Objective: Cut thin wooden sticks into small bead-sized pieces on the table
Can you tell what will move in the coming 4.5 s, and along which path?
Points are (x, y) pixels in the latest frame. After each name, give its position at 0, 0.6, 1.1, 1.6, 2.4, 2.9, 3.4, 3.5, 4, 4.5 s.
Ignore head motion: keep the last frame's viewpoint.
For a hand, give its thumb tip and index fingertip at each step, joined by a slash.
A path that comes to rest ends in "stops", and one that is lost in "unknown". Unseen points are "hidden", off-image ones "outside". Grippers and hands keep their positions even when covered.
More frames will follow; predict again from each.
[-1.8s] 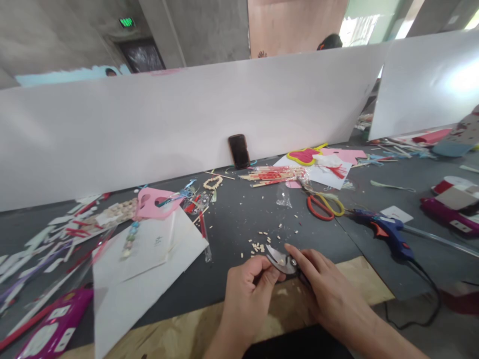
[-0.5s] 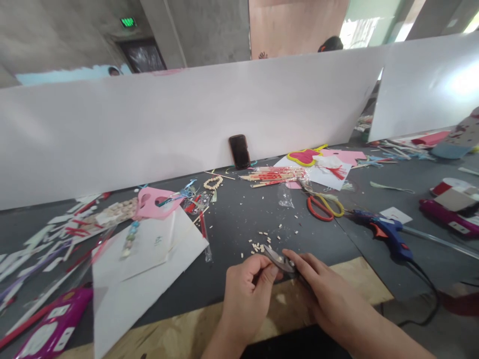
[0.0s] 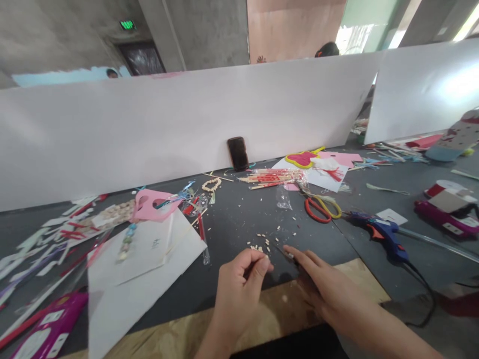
pruning shears with red and black handles: (296, 262) (332, 230) (328, 227) (329, 225) (329, 231) stops
thin wooden stick: (266, 259) hidden hidden hidden hidden (243, 230) hidden hidden hidden (226, 247)
left hand: (266, 257)/(270, 268) (227, 218)/(230, 221) (223, 174)/(219, 173) (226, 171)/(222, 171) (265, 232)/(269, 235) (278, 236)/(276, 238) (246, 260)/(250, 242) (244, 259)/(247, 244) (267, 248)/(265, 242) (272, 243)/(271, 234)
right hand: (306, 275)/(284, 249) (325, 223)/(321, 224) (320, 228)/(318, 234) (321, 229)/(318, 232) stops

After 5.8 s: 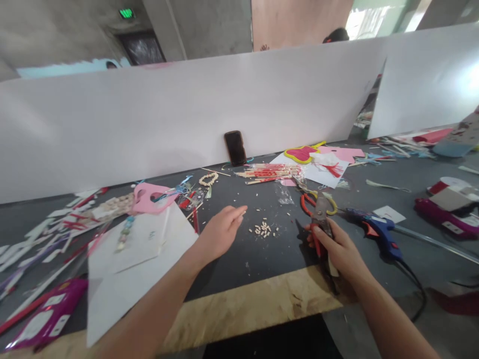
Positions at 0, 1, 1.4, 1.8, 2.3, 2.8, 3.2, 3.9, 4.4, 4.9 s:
pruning shears with red and black handles: (323, 230) (283, 259) (285, 261) (285, 267) (291, 266) (288, 270) (283, 268) (287, 264) (282, 266) (282, 264)
thin wooden stick: (241, 210) (252, 255) (256, 260) (259, 259) (258, 261) (255, 266) (250, 265) (251, 261) (252, 265) (254, 264)
left hand: (241, 215)/(248, 208) (253, 254)/(254, 257) (253, 259)/(258, 263) (256, 261)/(263, 262) (254, 261)/(261, 265) (252, 265)/(259, 272) (248, 264)/(255, 270) (248, 262)/(254, 264) (251, 264)/(258, 273) (254, 263)/(260, 273)
right hand: (312, 225)/(310, 224) (298, 267)/(279, 240) (297, 268)/(279, 241) (296, 273)/(278, 249) (294, 274)/(286, 261) (290, 277)/(286, 275) (281, 277)/(283, 276) (292, 275)/(284, 263) (291, 277)/(280, 264) (286, 275)/(288, 260)

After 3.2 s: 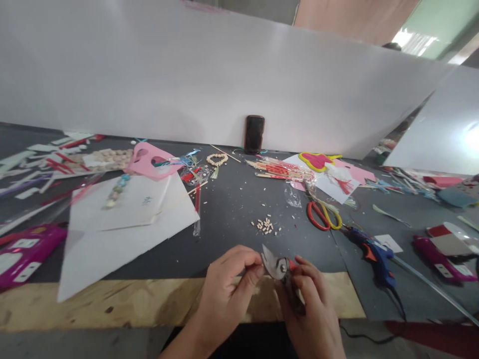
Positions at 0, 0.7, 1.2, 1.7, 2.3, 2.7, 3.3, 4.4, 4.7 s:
thin wooden stick: (260, 264) (260, 260) (260, 263) (263, 263) (267, 265) (270, 270) (268, 269) (267, 270) (264, 267)
left hand: (258, 262)/(266, 271) (258, 260)/(262, 263) (262, 263)/(264, 273) (264, 263)/(267, 274) (267, 267)/(270, 277) (267, 269)/(268, 285) (266, 271)/(269, 281) (263, 271)/(267, 276) (261, 266)/(264, 280)
right hand: (283, 281)/(285, 281) (293, 282)/(287, 268) (292, 283)/(283, 268) (286, 280)/(292, 266) (295, 284)/(286, 253) (294, 280)/(291, 247) (292, 281)/(283, 251) stops

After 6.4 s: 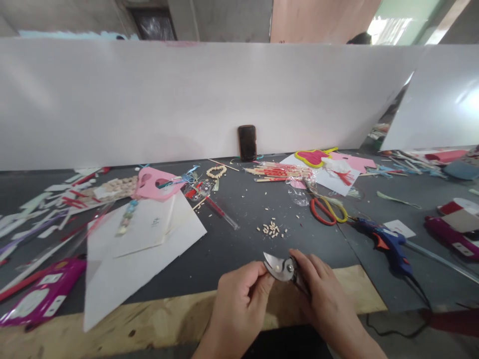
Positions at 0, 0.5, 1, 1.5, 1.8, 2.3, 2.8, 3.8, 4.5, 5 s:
pruning shears with red and black handles: (292, 270) (292, 271) (292, 269) (292, 272) (293, 276) (290, 274) (289, 274) (301, 255) (331, 248) (329, 250)
thin wooden stick: (272, 269) (270, 269) (270, 267) (271, 271) (268, 276) (264, 271) (264, 271) (256, 252) hidden hidden
left hand: (269, 271)/(274, 285) (270, 270)/(274, 283) (271, 271)/(280, 278) (269, 269)/(276, 286) (272, 273)/(280, 291) (267, 271)/(275, 285) (267, 269)/(272, 285) (258, 253)/(258, 261) (220, 199)/(219, 206) (239, 206)/(239, 210)
right hand: (305, 281)/(289, 252) (302, 279)/(288, 249) (304, 279)/(287, 252) (304, 280)/(288, 248) (307, 286)/(287, 251) (312, 297)/(281, 259) (311, 294)/(279, 260) (299, 264)/(289, 242) (320, 245)/(311, 236) (319, 245)/(309, 238)

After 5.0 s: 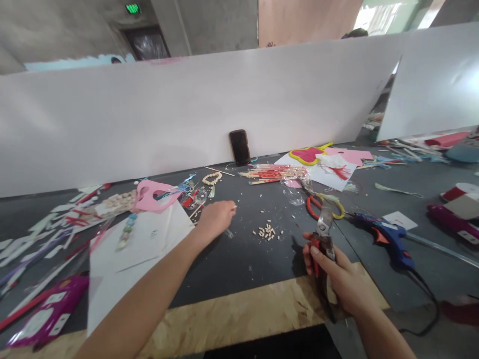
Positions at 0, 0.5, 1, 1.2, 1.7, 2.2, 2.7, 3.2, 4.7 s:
pruning shears with red and black handles: (323, 249) (325, 247) (325, 240) (313, 245) (288, 259) (293, 257) (308, 255) (317, 249) (313, 250)
thin wooden stick: hidden (221, 235) (251, 234) (256, 249) (254, 250) (256, 251) (254, 249) (253, 226) (257, 220)
left hand: (233, 211)/(234, 215) (261, 226)/(265, 230) (250, 240)/(259, 233) (258, 248)/(260, 246) (255, 252)/(259, 258) (256, 252)/(260, 257) (250, 252)/(255, 255) (251, 225)/(257, 226) (257, 220)/(258, 220)
right hand: (312, 245)/(304, 238) (313, 244)/(306, 237) (317, 245)/(310, 227) (308, 250)/(309, 217) (299, 265)/(286, 232) (301, 264)/(293, 236) (304, 260)/(308, 259) (308, 250)/(315, 252) (306, 253)/(312, 256)

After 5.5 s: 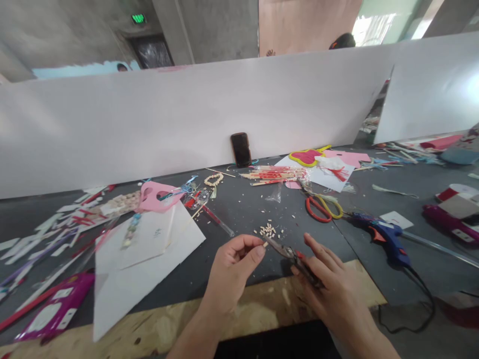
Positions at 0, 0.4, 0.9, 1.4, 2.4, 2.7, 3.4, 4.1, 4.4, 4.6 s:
pruning shears with red and black handles: (297, 260) (293, 261) (283, 255) (278, 254) (281, 262) stops
thin wooden stick: (264, 245) (265, 248) (267, 255) (262, 258) (265, 261) (264, 257) (266, 261) stops
left hand: (265, 246)/(264, 248) (266, 249)/(265, 251) (267, 254)/(268, 258) (267, 257)/(265, 262) (265, 260)/(265, 270) (262, 257)/(263, 265) (263, 260)/(269, 273) (263, 259)/(267, 269) (262, 259)/(271, 271) (262, 260)/(269, 274)
right hand: (298, 268)/(297, 261) (299, 273)/(287, 252) (285, 266)/(280, 256) (284, 261)/(278, 236) (284, 273)/(275, 239) stops

